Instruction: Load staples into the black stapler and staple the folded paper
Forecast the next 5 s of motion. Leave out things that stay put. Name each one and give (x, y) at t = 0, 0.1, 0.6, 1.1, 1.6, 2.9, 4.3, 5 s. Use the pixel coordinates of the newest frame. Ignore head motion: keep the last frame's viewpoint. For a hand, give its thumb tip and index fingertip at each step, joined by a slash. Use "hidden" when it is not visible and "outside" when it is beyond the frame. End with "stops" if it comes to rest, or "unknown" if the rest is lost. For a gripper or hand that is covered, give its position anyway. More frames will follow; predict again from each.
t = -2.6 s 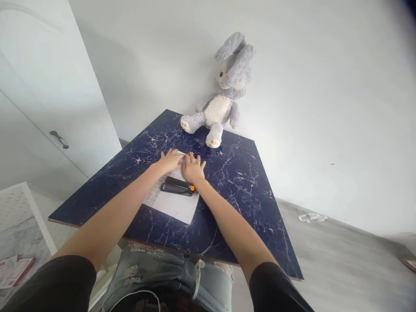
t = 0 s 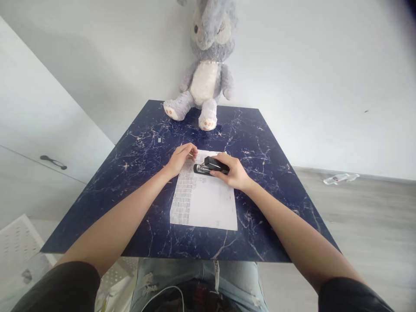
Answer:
longer silver staple strip: hidden hidden hidden hidden hidden (189, 144) (242, 143) (250, 146)
left hand: (194, 145)/(196, 154) (194, 145)/(198, 153) (199, 148)/(204, 156) (194, 145)/(200, 150) (190, 141)/(197, 143) (190, 148)/(195, 136) (180, 139)/(181, 142) (169, 148)/(168, 139)
right hand: (210, 172)/(209, 163) (211, 168)/(210, 160) (228, 166)/(214, 156) (229, 168)/(218, 153) (219, 163)/(211, 155) (212, 171)/(210, 167) (241, 145)/(243, 146) (256, 148)/(257, 149)

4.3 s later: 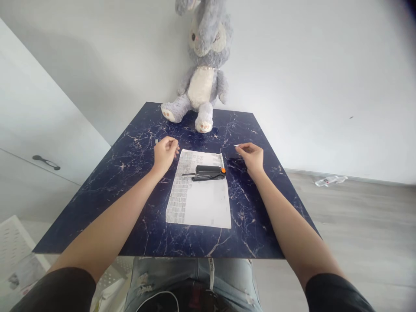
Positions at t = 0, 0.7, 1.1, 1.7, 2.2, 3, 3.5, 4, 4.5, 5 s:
black stapler with orange button: (209, 172) (209, 172) (209, 172) (210, 172) (210, 161) stops
short silver staple strip: (156, 141) (155, 140) (162, 141) (172, 142) (182, 143) (192, 158) (192, 156) hidden hidden hidden
left hand: (177, 140)/(178, 144) (166, 149)/(165, 140) (176, 152)/(184, 152) (177, 152)/(182, 149) (180, 144)/(184, 143) (196, 160)/(191, 162) (195, 160)/(195, 158) stops
right hand: (236, 147)/(238, 148) (250, 150)/(251, 151) (247, 150)/(248, 151) (212, 180)/(213, 174) (212, 166)/(216, 163) stops

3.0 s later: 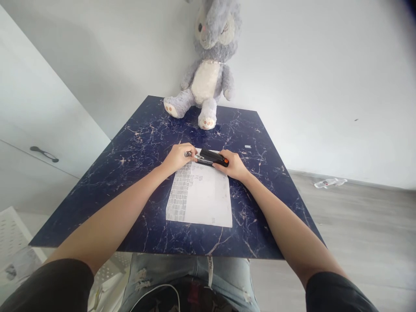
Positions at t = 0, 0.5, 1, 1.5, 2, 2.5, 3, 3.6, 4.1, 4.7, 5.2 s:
black stapler with orange button: (213, 159) (212, 158) (213, 158) (213, 158) (213, 158) (213, 158) (213, 158) (221, 156) (221, 159) stops
left hand: (198, 158)/(194, 159) (197, 157)/(198, 155) (198, 157)/(197, 153) (198, 158)/(197, 153) (198, 158)/(197, 154) (198, 159)/(197, 154) (198, 157)/(197, 153) (194, 158)/(204, 151) (198, 165)/(206, 156) (199, 168)/(205, 158) (199, 171)/(206, 160)
right hand: (214, 164)/(217, 161) (214, 165)/(217, 160) (214, 164)/(217, 160) (214, 165)/(217, 160) (214, 165)/(217, 160) (214, 164)/(217, 160) (214, 164)/(217, 160) (223, 160)/(229, 161) (223, 163)/(226, 162) (222, 163)/(224, 163) (222, 165)/(221, 163)

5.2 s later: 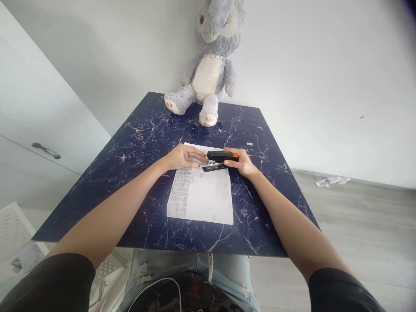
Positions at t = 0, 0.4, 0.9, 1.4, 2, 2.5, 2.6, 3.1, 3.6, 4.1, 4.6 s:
black stapler with orange button: (220, 159) (219, 160) (217, 159) (214, 159) (214, 159) (214, 159) (213, 159) (212, 159) (231, 149) (237, 150) (231, 158)
left hand: (199, 168)/(206, 156) (199, 169)/(205, 158) (199, 165)/(203, 154) (199, 165)/(201, 154) (200, 165)/(201, 154) (199, 165)/(200, 155) (199, 166)/(200, 154) (200, 165)/(199, 155) (205, 163)/(206, 159) (208, 174)/(217, 167) (206, 173)/(221, 166)
right hand: (223, 162)/(222, 160) (222, 164)/(221, 161) (219, 162)/(220, 162) (217, 161)/(218, 162) (216, 161)/(217, 162) (216, 161)/(218, 163) (215, 162)/(217, 162) (214, 163)/(215, 162) (234, 148)/(236, 152) (237, 152)/(238, 152) (232, 163)/(231, 159)

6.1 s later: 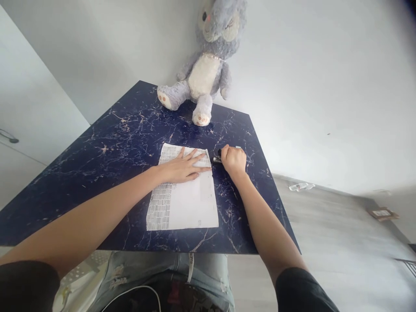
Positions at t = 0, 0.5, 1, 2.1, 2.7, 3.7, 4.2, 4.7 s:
black stapler with orange button: (220, 157) (226, 157) (184, 172) (244, 189) hidden (202, 180) (145, 174) (154, 173)
folded white printed paper: (183, 185) (183, 185) (184, 189) (232, 197) (232, 197) (193, 191) (134, 185) (142, 186)
longer silver staple strip: (238, 146) (238, 146) (238, 146) (233, 148) (159, 128) (158, 133) stops
left hand: (199, 176)/(211, 170) (199, 176)/(208, 168) (169, 128)/(158, 140) (180, 153)/(166, 154) (185, 186)/(169, 174) (203, 273)/(205, 280) unknown
right hand: (226, 145)/(222, 156) (222, 159)/(227, 154) (182, 176)/(185, 173) (234, 150)/(229, 149) (159, 132)/(159, 132) (202, 185)/(201, 177) (144, 182)/(141, 175) (156, 182)/(156, 179)

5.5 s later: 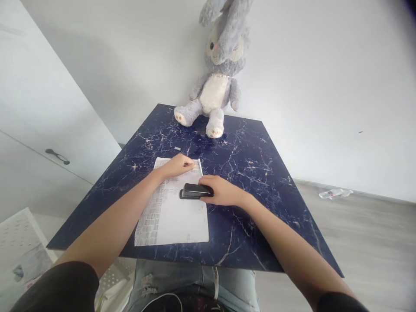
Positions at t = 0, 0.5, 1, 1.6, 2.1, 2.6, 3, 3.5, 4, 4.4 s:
black stapler with orange button: (197, 192) (226, 165) (223, 169) (221, 168) (215, 171) (214, 172) (215, 171) (233, 158) (236, 157) (224, 164)
folded white printed paper: (174, 201) (177, 202) (176, 201) (179, 200) (179, 200) (179, 197) (179, 197) (177, 198) (209, 199) (211, 200)
left hand: (196, 166)/(183, 169) (203, 175)/(198, 161) (197, 172)/(206, 161) (203, 155)/(210, 167) (206, 161)/(211, 172) (207, 167)/(213, 171) (207, 165)/(212, 170) (202, 173)/(202, 174) (219, 197)/(223, 178) (204, 155)/(211, 159)
right hand: (203, 198)/(205, 194) (229, 171)/(227, 167) (228, 175)/(225, 172) (226, 171)/(223, 164) (222, 173)/(217, 162) (219, 177)/(216, 165) (229, 162)/(218, 166) (248, 151)/(239, 161) (255, 151)/(239, 159) (241, 153)/(232, 163)

